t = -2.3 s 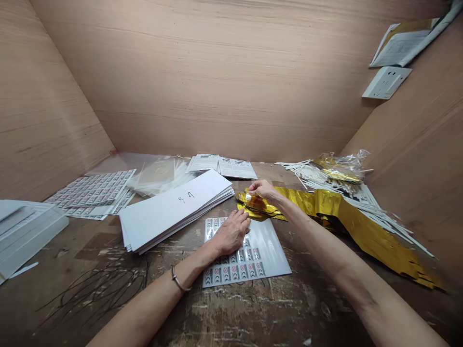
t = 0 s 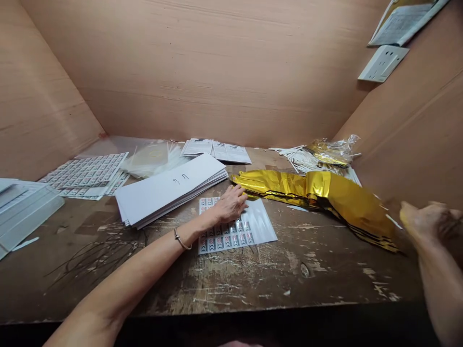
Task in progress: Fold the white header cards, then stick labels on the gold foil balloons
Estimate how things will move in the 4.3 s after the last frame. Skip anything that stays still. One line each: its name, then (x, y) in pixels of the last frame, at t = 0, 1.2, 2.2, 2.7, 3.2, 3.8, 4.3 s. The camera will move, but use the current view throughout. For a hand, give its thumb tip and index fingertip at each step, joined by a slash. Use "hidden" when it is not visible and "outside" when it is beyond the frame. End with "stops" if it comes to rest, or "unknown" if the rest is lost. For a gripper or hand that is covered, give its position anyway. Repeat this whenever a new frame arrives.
small white label sticker: hidden hidden (245, 221) (246, 220) (254, 188) (241, 172) (242, 174)
left hand: (248, 205)/(246, 203) (247, 211)/(249, 205) (249, 211)/(249, 205) (246, 211)/(249, 203) (250, 209)/(247, 207) (237, 179)/(237, 176) (241, 182)/(241, 182)
right hand: (393, 187)/(390, 193) (250, 222)/(244, 223) (249, 222)/(251, 225) (252, 222)/(247, 224) (254, 187)/(257, 187) (241, 174)/(244, 171) (243, 175)/(245, 173)

